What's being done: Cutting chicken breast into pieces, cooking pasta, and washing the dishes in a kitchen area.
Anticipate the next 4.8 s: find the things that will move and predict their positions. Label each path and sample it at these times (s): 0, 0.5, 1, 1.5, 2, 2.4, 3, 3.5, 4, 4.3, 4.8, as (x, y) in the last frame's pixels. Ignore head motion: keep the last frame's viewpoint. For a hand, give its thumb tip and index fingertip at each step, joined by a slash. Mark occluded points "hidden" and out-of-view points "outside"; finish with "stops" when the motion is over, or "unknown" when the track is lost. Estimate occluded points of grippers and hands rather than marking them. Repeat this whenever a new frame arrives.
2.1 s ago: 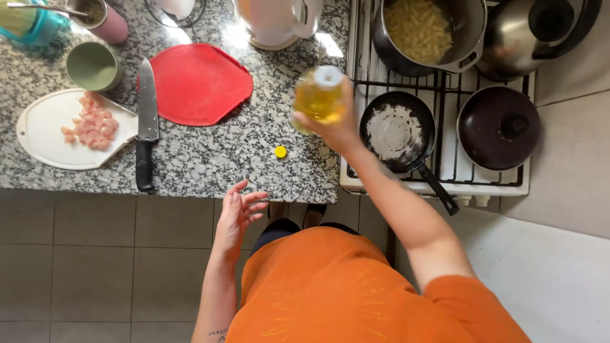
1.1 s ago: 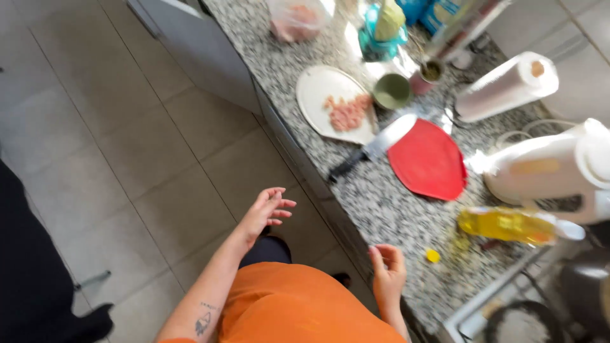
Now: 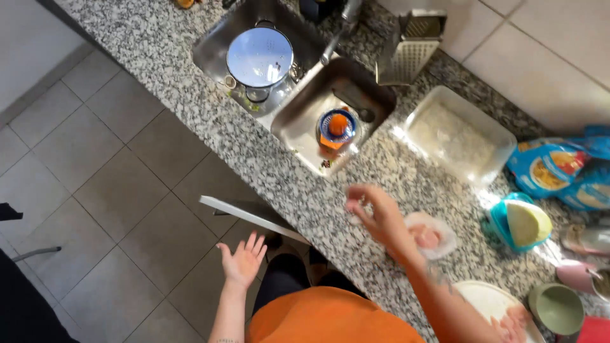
orange cloth: (185, 3) (185, 3) (185, 3) (185, 3) (185, 3) (185, 3) (185, 3) (185, 3) (185, 3) outside (236, 85)
right hand: (348, 204)/(348, 192) (336, 15)/outside (332, 18)/outside (349, 75)/(352, 76) (331, 76)/(332, 80) (338, 81)/(339, 85) (331, 88)/(334, 86) (326, 64)/(327, 62) (307, 76)/(316, 75) (304, 115)/(311, 112) (280, 105)/(285, 104)

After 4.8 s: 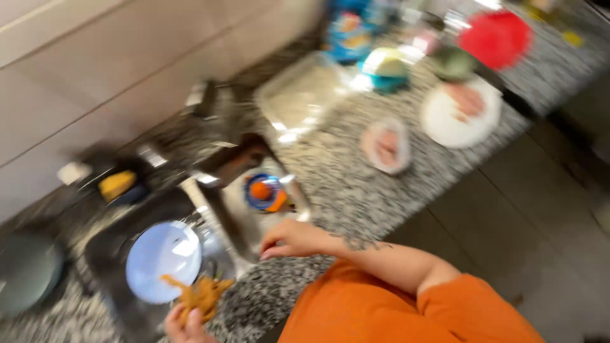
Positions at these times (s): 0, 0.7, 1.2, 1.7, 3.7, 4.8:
orange cloth: (198, 295) outside outside outside hidden (263, 262)
large metal pot: hidden hidden hidden outside hidden (168, 270)
cooked pasta: hidden hidden hidden outside hidden (233, 240)
left hand: (196, 312)/(185, 307) outside outside outside (576, 291)/(569, 290) (149, 296)/(147, 276)
right hand: (266, 258)/(262, 252) outside outside outside unknown

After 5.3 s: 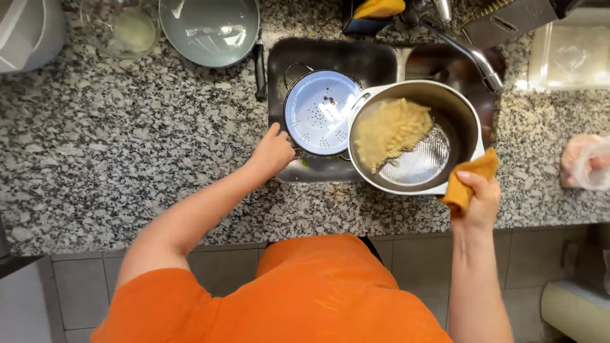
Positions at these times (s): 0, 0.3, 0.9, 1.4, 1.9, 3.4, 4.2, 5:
orange cloth: (469, 178) (451, 155) (412, 123) (396, 139) (454, 187) outside outside outside
large metal pot: (416, 138) (385, 120) (362, 109) (353, 92) (422, 144) outside outside outside
cooked pasta: (391, 131) (375, 125) (347, 120) (322, 114) (322, 114) hidden hidden hidden
left hand: (280, 155)/(276, 163) (276, 162)/(279, 164) (280, 170)/(273, 170) (278, 169)/(269, 170) (306, 127)/(295, 126) (576, 175)/(565, 171) unknown
right hand: (463, 176)/(474, 164) (434, 149)/(446, 143) (370, 135)/(387, 137) (355, 161)/(364, 177) (455, 180)/(469, 180) outside outside outside

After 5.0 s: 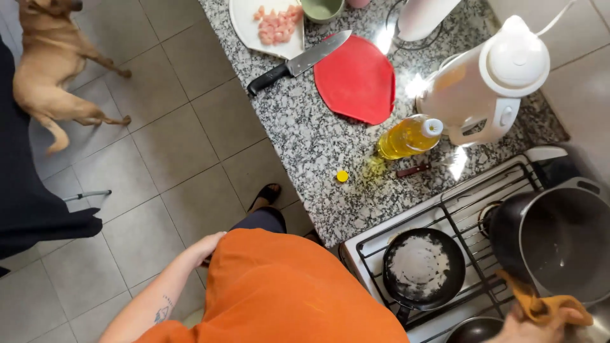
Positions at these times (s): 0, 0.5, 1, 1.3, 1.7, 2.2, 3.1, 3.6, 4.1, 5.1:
orange cloth: (541, 305) (387, 224) (339, 128) stops
white cutting board: (267, 23) (267, 23) (225, 37) (207, 45) (297, 160) (404, 244) (421, 265) (441, 296) (436, 297) (425, 258)
diced raw chicken: (277, 24) (277, 24) (239, 33) (224, 46) (309, 177) (416, 257) (428, 286) (436, 294) (429, 293) (429, 293)
black-handled kitchen knife: (299, 63) (299, 63) (295, 64) (310, 72) (333, 286) (365, 282) (387, 320) (385, 318) (380, 338) (369, 308)
left hand: (226, 249)/(221, 252) (217, 19)/(209, 17) (192, 28)/(192, 25) (173, 38)/(185, 39) (271, 132)/(282, 133) (394, 248)/(387, 238) (410, 286)/(419, 272) (412, 317)/(439, 311) (405, 313)/(431, 310) (397, 266)/(413, 257)
right hand: (538, 293)/(565, 310) (396, 205)/(396, 203) (242, 56)/(267, 61) (266, 95)/(289, 84) (289, 291)/(309, 302) (334, 334)/(355, 330) outside outside outside outside

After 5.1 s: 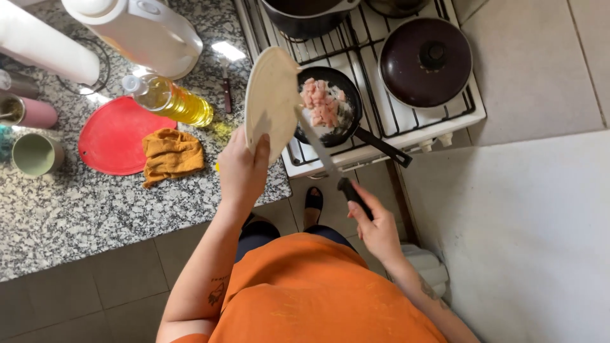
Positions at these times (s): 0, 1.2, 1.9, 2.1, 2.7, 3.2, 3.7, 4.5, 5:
white cutting board: (271, 103) outside outside outside outside outside stops
black-handled kitchen knife: (330, 164) outside outside outside outside stops
left hand: (261, 135)/(257, 117) outside outside outside outside outside outside outside outside
right hand: (354, 201)/(358, 182) outside outside outside outside outside outside outside outside

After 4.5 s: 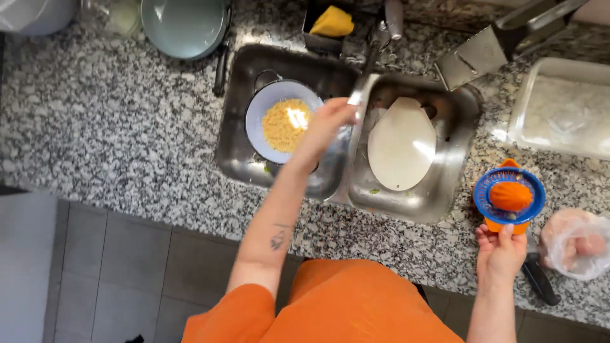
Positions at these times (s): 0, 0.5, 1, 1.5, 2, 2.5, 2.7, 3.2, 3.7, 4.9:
chrome faucet: (367, 69) (336, 67) stops
left hand: (358, 104)/(364, 106) (269, 104)/(269, 98) (297, 140)/(300, 142) (302, 137)/(304, 138) (302, 130)/(310, 134) (303, 141)/(305, 141) (270, 120)/(270, 108) (271, 122)/(271, 106) (287, 143)/(291, 139) (301, 116)/(301, 108)
right hand: (506, 221)/(508, 216) (511, 215)/(495, 223) (519, 223)/(498, 229) (528, 223)/(507, 226) (520, 219)/(500, 224) (517, 218)/(499, 224) (511, 218)/(494, 224) (504, 217)/(487, 222) (501, 216)/(484, 222) (507, 225)/(490, 230)

